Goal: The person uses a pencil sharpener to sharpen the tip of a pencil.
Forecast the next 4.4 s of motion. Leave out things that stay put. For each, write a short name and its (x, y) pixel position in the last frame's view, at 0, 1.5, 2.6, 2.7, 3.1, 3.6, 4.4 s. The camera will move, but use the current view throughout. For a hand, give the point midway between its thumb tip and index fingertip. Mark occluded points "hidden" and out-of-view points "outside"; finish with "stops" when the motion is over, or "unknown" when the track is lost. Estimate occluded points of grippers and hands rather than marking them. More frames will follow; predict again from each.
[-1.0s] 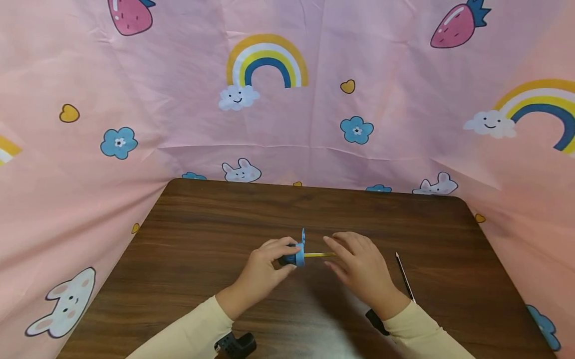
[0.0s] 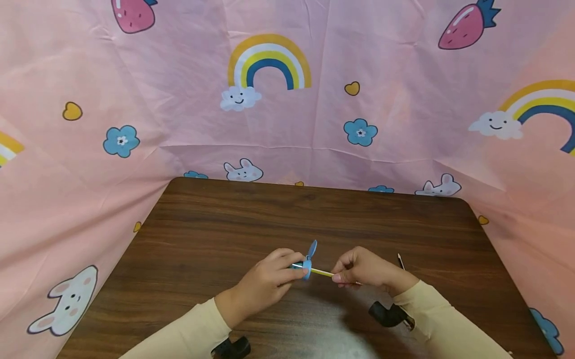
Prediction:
blue pencil sharpener: (303, 267) (296, 262) (288, 247) (287, 246) (282, 243) (279, 242) (278, 241)
yellow pencil: (335, 276) (330, 267) (333, 261) (333, 260) (342, 255) (350, 254) (364, 257)
left hand: (294, 273) (289, 266) (281, 253) (280, 252) (275, 249) stops
right hand: (322, 279) (317, 271) (329, 265) (330, 264) (333, 260) (338, 258) (353, 260)

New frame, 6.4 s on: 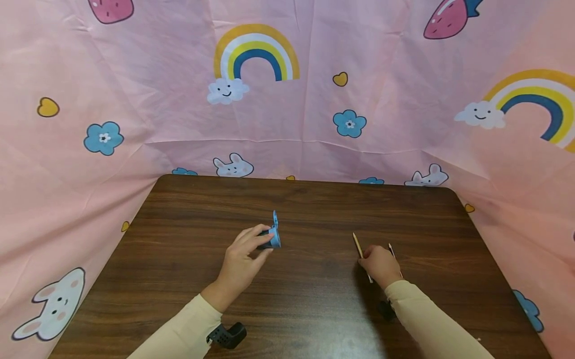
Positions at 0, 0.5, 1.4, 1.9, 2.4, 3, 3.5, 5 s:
black pencil: (399, 269) (399, 269) (399, 269) (399, 269) (399, 269) (399, 269) (401, 268) (401, 254)
right hand: (353, 261) (353, 260) (362, 246) (375, 249) (385, 255) (389, 267) (394, 272) (388, 251)

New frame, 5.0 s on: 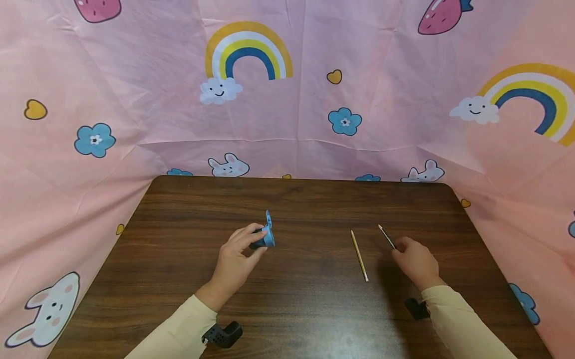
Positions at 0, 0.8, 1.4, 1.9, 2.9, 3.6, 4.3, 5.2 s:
blue pencil sharpener: (264, 237) (264, 238) (267, 242) (269, 243) (276, 250) (277, 250) (279, 253) (272, 261)
black pencil: (398, 251) (374, 246) (352, 246) (339, 240) (319, 245) (314, 247) (312, 251) (307, 258)
left hand: (257, 241) (257, 242) (260, 246) (262, 248) (268, 255) (271, 254) (273, 257) (267, 264)
right hand: (385, 249) (360, 246) (339, 247) (327, 242) (308, 245) (306, 248) (302, 250) (303, 258)

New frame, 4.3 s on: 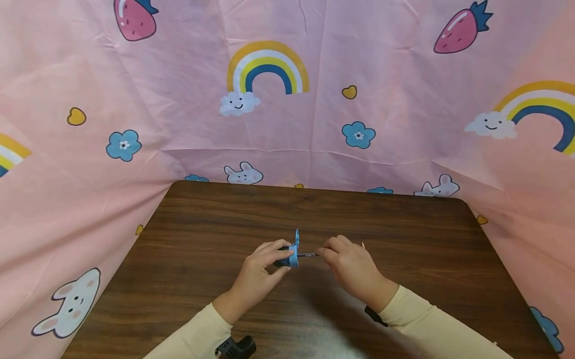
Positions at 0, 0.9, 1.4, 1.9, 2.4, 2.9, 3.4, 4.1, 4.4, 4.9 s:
black pencil: (323, 255) (318, 262) (318, 260) (317, 256) (321, 271) (317, 253) (317, 260) (318, 256) (317, 255) (321, 267)
right hand: (312, 255) (314, 263) (311, 264) (313, 253) (313, 275) (312, 252) (314, 258) (310, 256) (314, 251) (312, 273)

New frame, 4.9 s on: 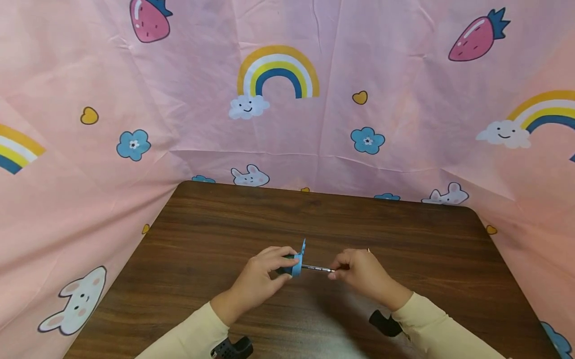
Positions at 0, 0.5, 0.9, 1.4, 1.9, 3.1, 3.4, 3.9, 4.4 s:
black pencil: (328, 270) (326, 264) (325, 260) (328, 273) (323, 257) (327, 258) (323, 254) (325, 270) (326, 266)
right hand: (319, 276) (315, 267) (321, 256) (318, 279) (316, 255) (313, 261) (316, 252) (315, 275) (313, 270)

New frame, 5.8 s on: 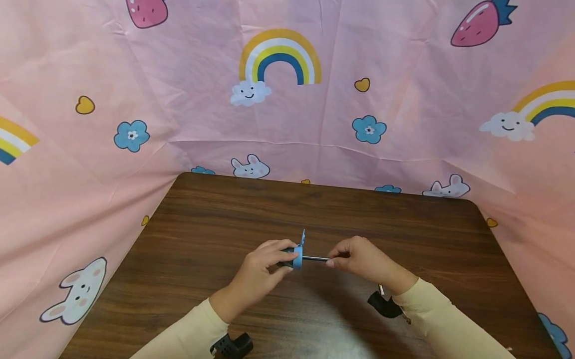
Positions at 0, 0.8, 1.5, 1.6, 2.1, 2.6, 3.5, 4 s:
black pencil: (328, 259) (328, 245) (330, 254) (329, 248) (330, 240) (330, 241) (328, 251) (328, 245)
left hand: (288, 262) (284, 247) (287, 256) (287, 253) (287, 253) (287, 252) (286, 260) (286, 254)
right hand: (316, 263) (325, 241) (321, 258) (319, 252) (327, 236) (329, 238) (315, 250) (324, 243)

